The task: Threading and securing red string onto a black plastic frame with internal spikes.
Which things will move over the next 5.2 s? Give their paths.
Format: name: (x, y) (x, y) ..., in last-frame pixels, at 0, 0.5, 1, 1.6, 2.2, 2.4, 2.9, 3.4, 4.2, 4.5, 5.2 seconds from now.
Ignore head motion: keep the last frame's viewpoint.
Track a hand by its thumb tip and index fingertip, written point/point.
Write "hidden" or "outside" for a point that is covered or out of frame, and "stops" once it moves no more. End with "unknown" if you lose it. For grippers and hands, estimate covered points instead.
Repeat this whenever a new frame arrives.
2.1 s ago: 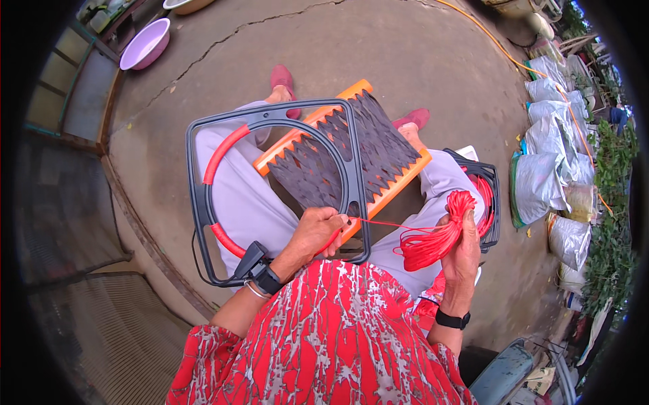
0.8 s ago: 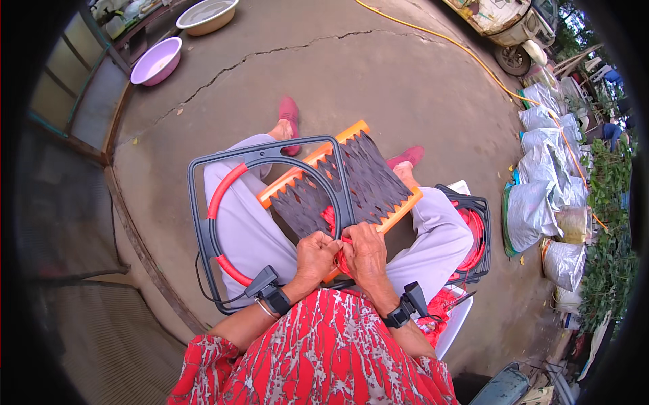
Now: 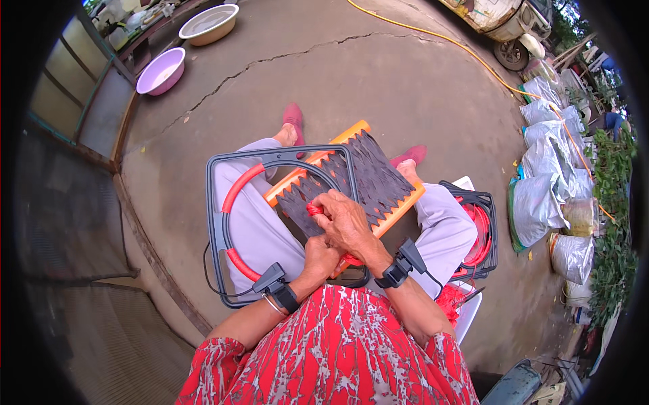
black plastic frame with ring: (283, 221) (276, 221) (290, 217) (287, 218) (291, 215) (290, 216) (278, 212) (270, 215) (261, 220) (268, 211) (280, 224)
bundle of red string: (324, 223) (313, 201) (411, 265) (369, 278) (430, 239) (425, 237) (460, 239) (345, 250) (343, 252) (342, 253) (353, 266)
left hand: (341, 245)/(341, 252) (340, 245)/(339, 252) (345, 243)/(343, 241) (343, 239)/(347, 248) (347, 235)/(348, 252) (347, 238)/(348, 251) (335, 226)/(335, 237) (334, 223)/(337, 230) (322, 228)/(323, 233) (317, 229)/(318, 236) (342, 243)/(338, 249)
right hand: (316, 226)/(322, 213) (310, 212)/(315, 199) (419, 254)/(417, 248) (367, 288)/(374, 271) (452, 229)/(442, 221) (451, 227)/(441, 220) (475, 239)/(471, 227) (337, 251)/(342, 239) (328, 246)/(319, 210) (299, 307)/(289, 292) (327, 231)/(336, 224)

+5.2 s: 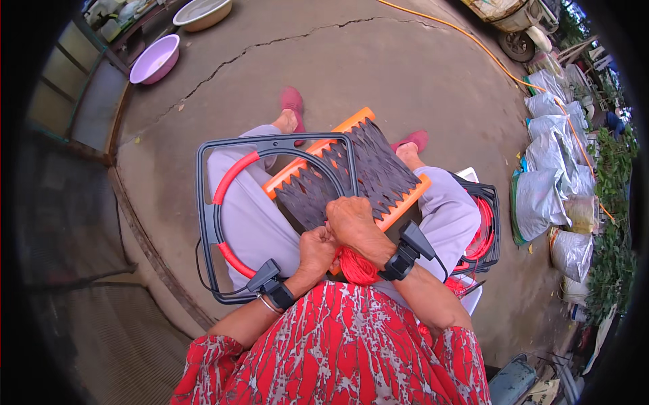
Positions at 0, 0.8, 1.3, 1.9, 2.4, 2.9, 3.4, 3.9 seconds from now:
bundle of red string: (354, 259) (311, 201) (503, 247) (437, 253) (354, 247) (347, 233) (342, 246) (310, 210)
left hand: (343, 235)/(339, 241) (342, 233)/(342, 240) (338, 229)/(336, 229) (333, 226)/(334, 232) (341, 227)/(340, 235) (343, 230)/(342, 237) (336, 231)/(339, 239) (326, 224)/(328, 234)
right hand: (328, 222)/(337, 215) (310, 199)/(316, 182) (530, 227)/(517, 211) (442, 251)/(445, 241) (353, 254)/(364, 247) (354, 251)/(359, 242) (323, 218)/(336, 215) (306, 209)/(315, 195)

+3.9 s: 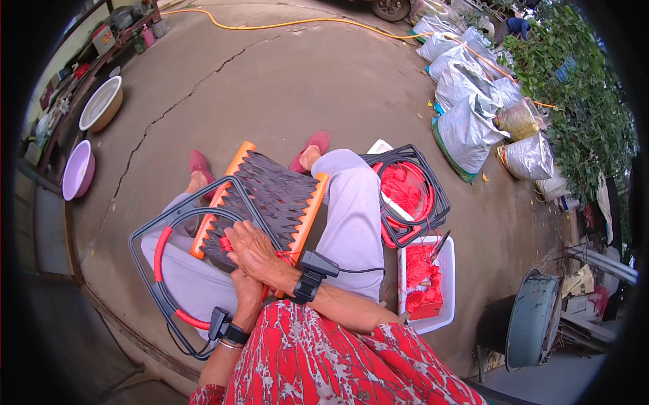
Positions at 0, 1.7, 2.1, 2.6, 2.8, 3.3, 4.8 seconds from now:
black plastic frame with ring: (206, 263) (199, 265) (210, 258) (211, 261) (216, 258) (218, 254) (210, 260)
bundle of red string: (235, 251) (426, 251) (421, 252) (274, 234) (278, 238) (276, 242) (283, 236)
left hand: (257, 257)/(263, 264) (230, 248)/(234, 257) (251, 252)/(258, 254) (243, 251)/(252, 260) (247, 252)/(254, 260) (248, 251)/(255, 258) (264, 255)/(274, 262)
right hand: (232, 252)/(233, 238) (440, 228)/(430, 226) (427, 232)/(427, 220) (273, 245)/(278, 232) (277, 249)/(287, 241) (278, 255)/(290, 249) (266, 239)/(271, 237)

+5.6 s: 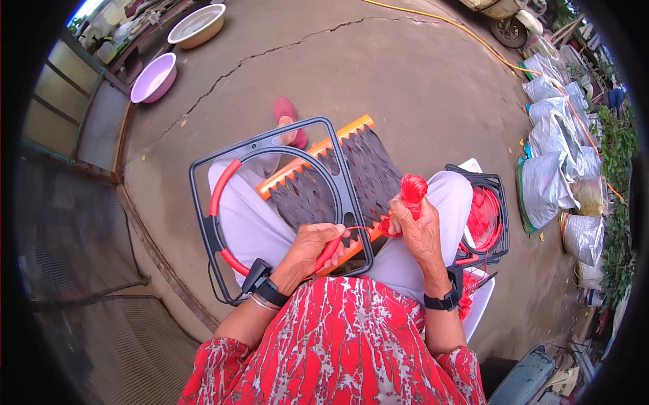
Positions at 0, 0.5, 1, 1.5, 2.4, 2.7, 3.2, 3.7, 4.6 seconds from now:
bundle of red string: (408, 202) (392, 236) (394, 235) (374, 258) (347, 229) (351, 242) (310, 199) (514, 230) (379, 250)
right hand: (392, 204)/(394, 197) (374, 229)/(382, 235) (385, 233)/(392, 222) (374, 260)/(382, 249) (346, 216)/(347, 202) (325, 208)/(332, 197) (303, 189)/(309, 187) (535, 189)/(526, 180) (369, 256)/(371, 239)

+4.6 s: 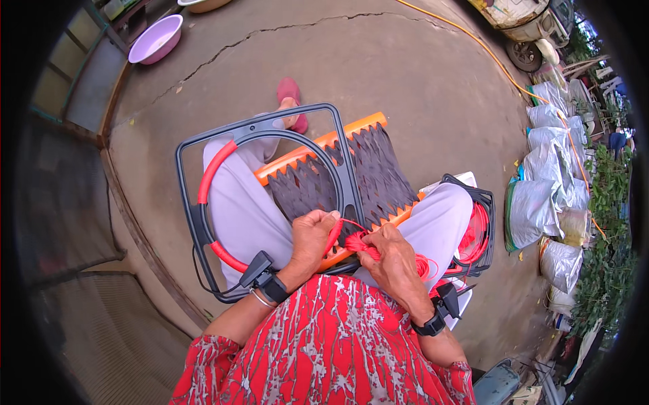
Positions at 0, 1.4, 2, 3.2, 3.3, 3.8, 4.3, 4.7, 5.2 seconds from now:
bundle of red string: (373, 250) (347, 241) (317, 204) (365, 255) (355, 243) (343, 230) (344, 239) (325, 209) (331, 183)
right hand: (363, 256)/(367, 239) (325, 198)/(335, 194) (309, 199)/(320, 187) (369, 260)/(377, 249) (358, 252)/(367, 242) (350, 231)/(353, 222) (329, 205)/(337, 197) (313, 204)/(317, 190) (330, 176)/(331, 169)

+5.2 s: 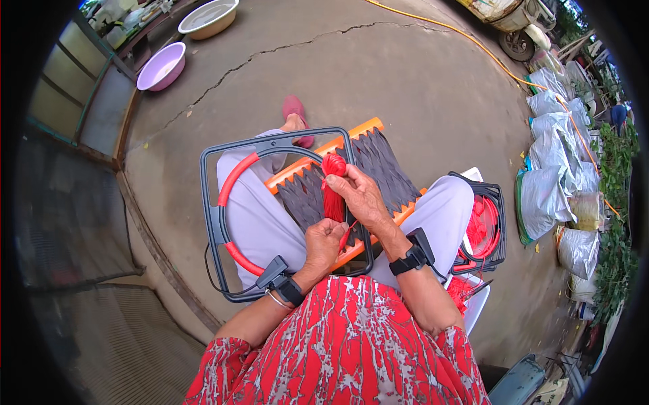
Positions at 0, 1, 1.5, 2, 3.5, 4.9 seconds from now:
bundle of red string: (334, 189) (449, 249) (363, 243) (348, 234) (327, 213) (384, 250)
right hand: (332, 182)/(334, 176) (450, 236)/(450, 236) (354, 253)/(365, 239) (355, 241)/(358, 234) (320, 207)/(325, 193) (381, 256)/(387, 239)

